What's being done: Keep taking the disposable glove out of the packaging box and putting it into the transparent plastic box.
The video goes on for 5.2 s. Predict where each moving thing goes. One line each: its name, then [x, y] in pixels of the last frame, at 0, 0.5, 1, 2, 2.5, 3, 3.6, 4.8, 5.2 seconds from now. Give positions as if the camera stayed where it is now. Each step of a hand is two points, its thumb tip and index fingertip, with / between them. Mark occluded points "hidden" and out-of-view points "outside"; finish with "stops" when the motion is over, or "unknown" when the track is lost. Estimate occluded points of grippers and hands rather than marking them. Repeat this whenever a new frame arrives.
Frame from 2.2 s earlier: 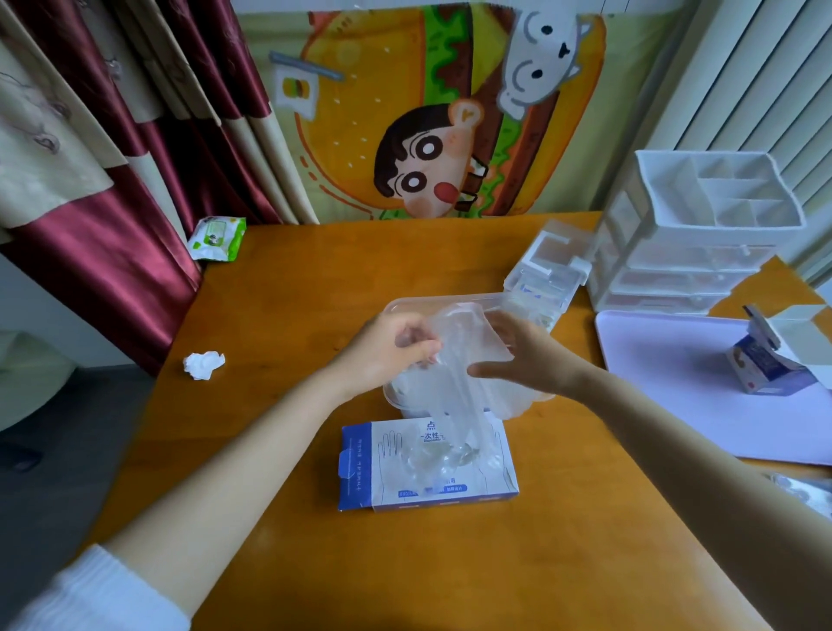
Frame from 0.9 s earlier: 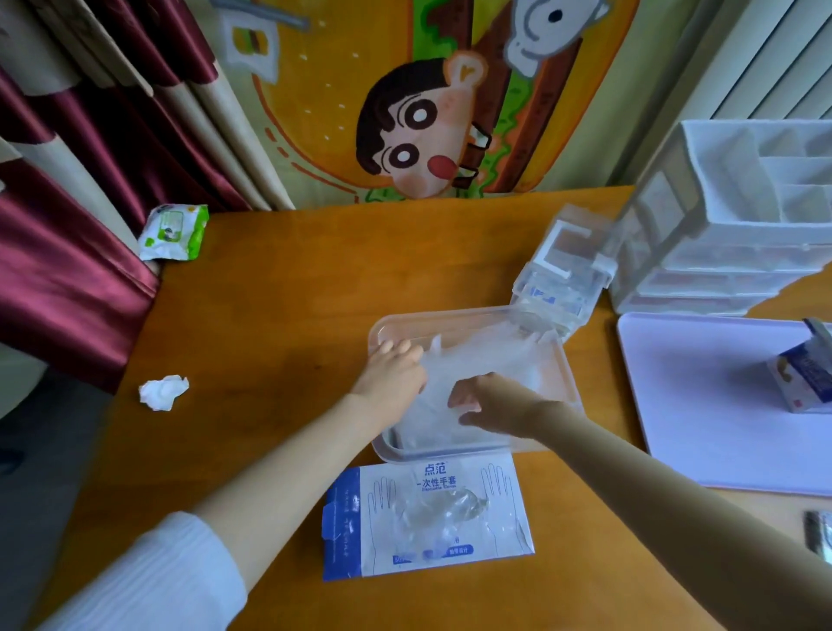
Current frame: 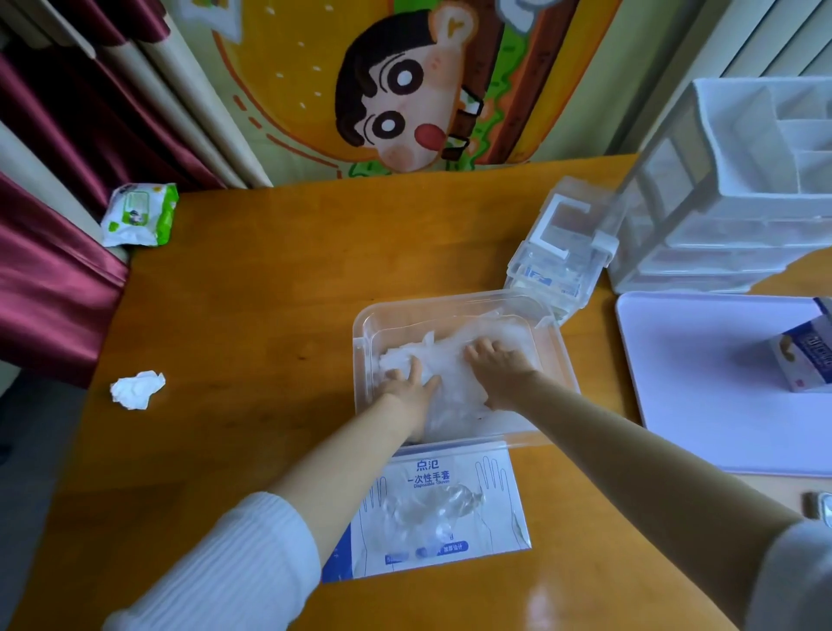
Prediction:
clear disposable glove: [455, 375] [475, 387] hidden hidden hidden hidden hidden hidden hidden
clear disposable glove: hidden hidden hidden [470, 462] [438, 479] [415, 453] [415, 402] [452, 341] [483, 237]
left hand: [407, 417]/[437, 371] [412, 407]/[435, 378] [413, 543]/[398, 470] [401, 518]/[400, 481] [379, 433]/[389, 431] [366, 414]/[379, 406] [352, 380]/[371, 367] [414, 329]/[411, 332] [407, 273]/[405, 276]
right hand: [481, 399]/[468, 339] [458, 442]/[446, 434] [428, 507]/[419, 485] [477, 411]/[479, 452] [497, 394]/[498, 446] [430, 464]/[456, 372] [464, 395]/[454, 405] [486, 329]/[478, 319] [547, 241]/[522, 241]

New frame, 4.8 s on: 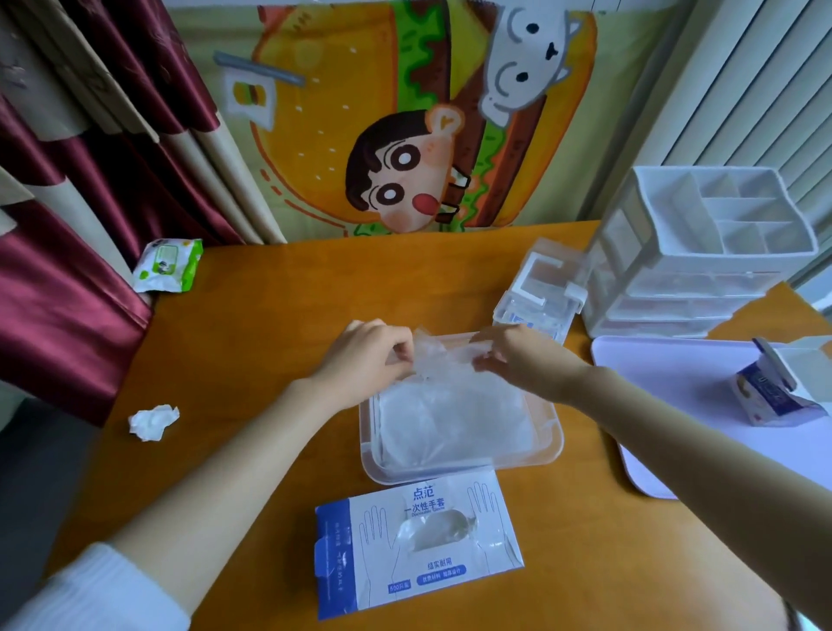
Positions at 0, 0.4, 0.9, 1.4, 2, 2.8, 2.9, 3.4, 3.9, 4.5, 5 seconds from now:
clear disposable glove: [446, 371] [468, 282] [460, 390] [454, 403] [447, 409] [454, 409] hidden hidden hidden hidden hidden
left hand: [413, 360]/[411, 362] [409, 310]/[409, 311] [402, 418]/[415, 425] [411, 438]/[433, 397] [410, 423]/[422, 392] [402, 565]/[403, 495] [404, 563]/[402, 490] [408, 569]/[400, 488] [408, 565]/[401, 489] [409, 565]/[398, 499] [408, 569]/[398, 488]
right hand: [474, 361]/[468, 354] [519, 286]/[499, 286] [482, 420]/[438, 406] [453, 428]/[438, 392] [462, 414]/[450, 375] [439, 530]/[414, 510] [429, 526]/[416, 514] [436, 519]/[425, 519] [415, 520]/[420, 492] [416, 529]/[427, 490] [458, 486]/[456, 510]

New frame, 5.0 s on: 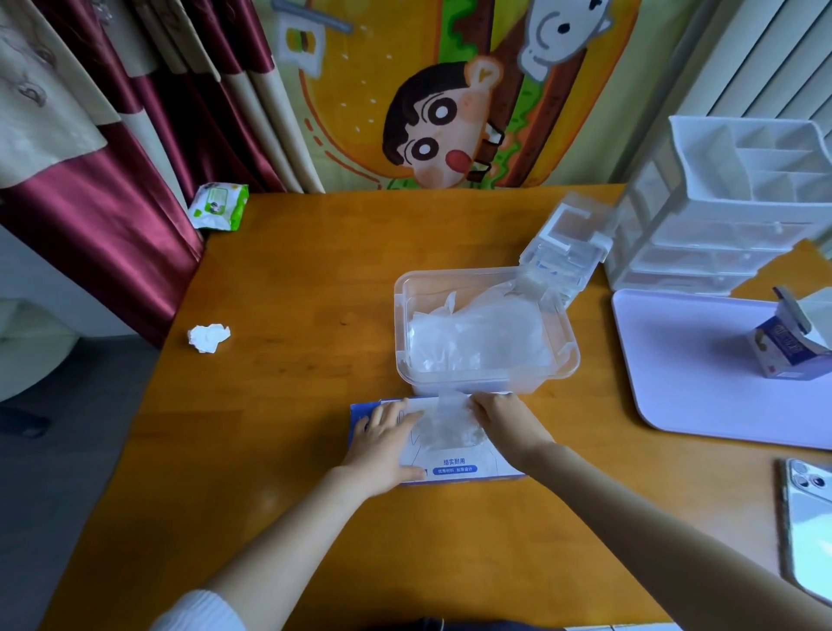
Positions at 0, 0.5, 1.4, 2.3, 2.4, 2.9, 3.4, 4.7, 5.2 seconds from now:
clear disposable glove: [450, 419] [468, 366] [456, 376] [471, 388] [463, 377] [503, 235] [478, 294] [474, 338] [492, 321]
left hand: [430, 466]/[423, 401] [429, 464]/[424, 405] [460, 342]/[461, 336] [477, 328]/[460, 284] [471, 328]/[475, 314] [455, 173]/[472, 169] [406, 315]/[447, 300] [429, 369]/[445, 335] [448, 357]/[462, 331]
right hand: [479, 398]/[476, 417] [513, 309]/[509, 333] [478, 324]/[474, 306] [484, 315]/[477, 330] [475, 321]/[473, 331] [534, 195]/[540, 205] [509, 320]/[480, 323] [493, 366]/[490, 324] [486, 360]/[470, 357]

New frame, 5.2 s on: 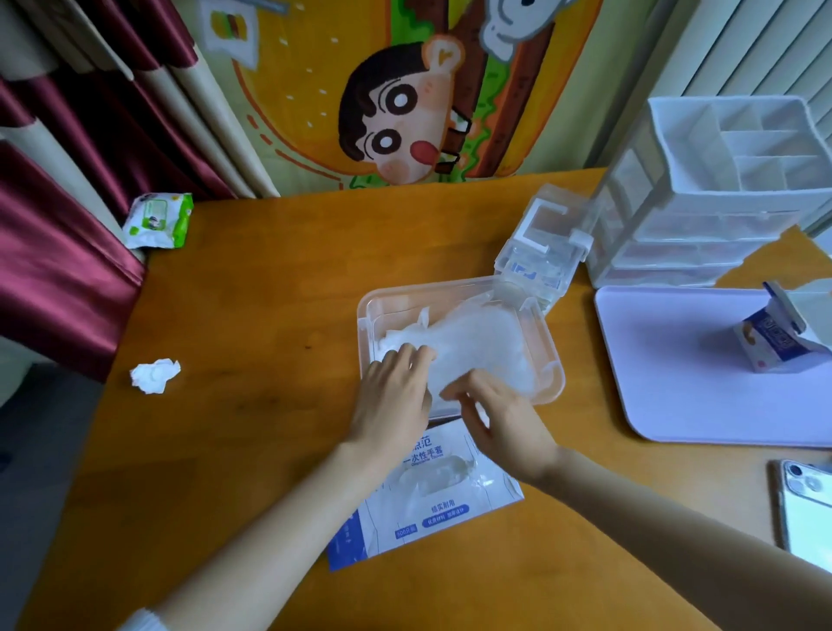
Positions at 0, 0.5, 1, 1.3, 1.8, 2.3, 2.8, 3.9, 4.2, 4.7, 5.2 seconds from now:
clear disposable glove: hidden hidden [449, 456] [444, 438] [468, 450] [438, 457] [441, 440] [452, 230] [440, 321] [453, 350] [443, 363]
left hand: [421, 389]/[434, 360] [421, 528]/[417, 445] [420, 525]/[413, 443] [419, 526]/[412, 447] [400, 441]/[398, 415] [437, 413]/[440, 384] [405, 396]/[408, 410] [412, 238]/[409, 238] [392, 341]/[399, 348] [407, 354]/[432, 341] [402, 392]/[410, 348]
right hand: [462, 394]/[443, 393] [433, 448]/[434, 455] [466, 408]/[466, 425] [476, 374]/[472, 397] [487, 385]/[486, 413] [451, 388]/[447, 375] [479, 388]/[468, 390] [529, 254]/[496, 232] [495, 344]/[444, 330] [448, 352]/[442, 336] [460, 386]/[438, 327]

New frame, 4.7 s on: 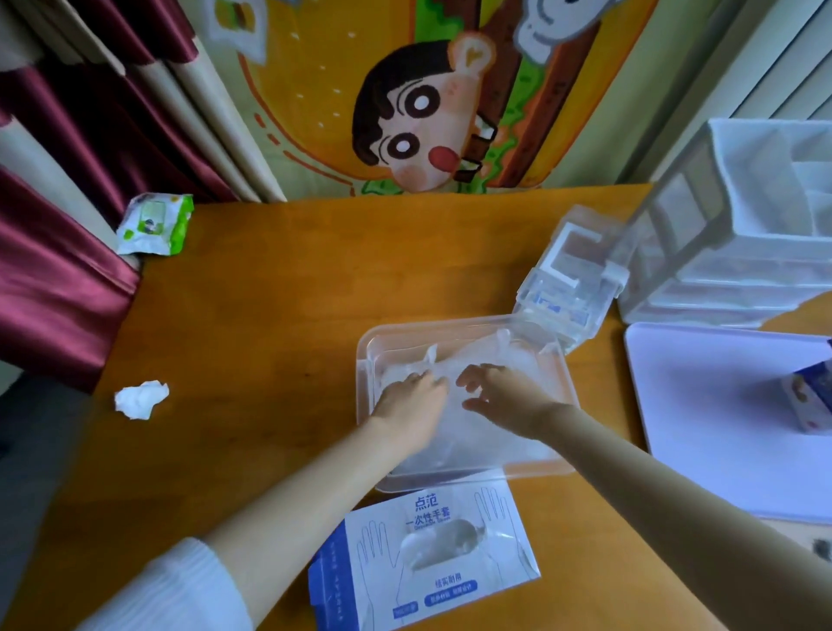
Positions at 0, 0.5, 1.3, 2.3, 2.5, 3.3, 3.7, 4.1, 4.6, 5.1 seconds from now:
blue and white glove packaging box: [424, 554] [424, 554] [424, 554] [422, 537] [422, 536] [409, 537] [421, 537] [427, 567] stops
clear disposable glove: [465, 397] [454, 403] [478, 408] hidden hidden hidden hidden hidden hidden hidden
clear disposable glove: hidden hidden hidden hidden hidden [414, 539] [467, 487] [501, 562] [430, 542] [445, 522]
left hand: [415, 399]/[442, 383] [407, 433]/[418, 382] [410, 417]/[427, 386] [403, 583]/[399, 510] [402, 584]/[400, 512] [398, 579]/[397, 508] [394, 591]/[397, 525] [480, 547]/[472, 470] [378, 470]/[389, 496] [410, 491]/[416, 442]
right hand: [460, 398]/[454, 377] [471, 429]/[450, 361] [449, 425]/[443, 402] [429, 530]/[436, 548] [442, 528]/[418, 508] [447, 503]/[440, 513] [513, 419]/[504, 437] [478, 503]/[475, 520] [447, 512]/[449, 486] [443, 475]/[450, 503]

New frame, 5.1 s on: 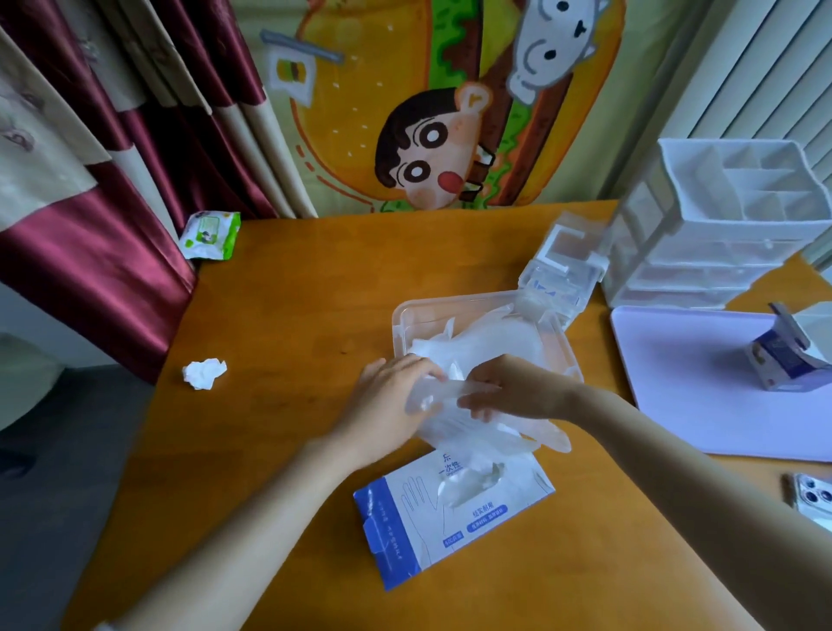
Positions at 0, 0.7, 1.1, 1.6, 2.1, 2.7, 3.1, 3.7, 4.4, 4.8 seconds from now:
blue and white glove packaging box: [452, 505] [452, 505] [452, 505] [452, 505] [452, 505] [452, 505] [454, 494] [455, 482] stops
clear disposable glove: [474, 423] [487, 306] [478, 352] [472, 362] [471, 366] [491, 354] hidden hidden hidden hidden
left hand: [446, 402]/[449, 368] [446, 308]/[477, 279] [426, 377]/[439, 368] [438, 381]/[451, 355] [435, 394]/[454, 353] [426, 350]/[441, 330] [421, 465]/[422, 453] [448, 521]/[437, 442] stops
right hand: [470, 396]/[477, 413] [540, 284]/[517, 279] [514, 358]/[475, 355] [480, 358]/[467, 340] [492, 401]/[476, 339] [487, 385]/[467, 376] [477, 475]/[454, 460] [453, 470]/[472, 477] [465, 480]/[465, 453] [488, 442]/[491, 459]

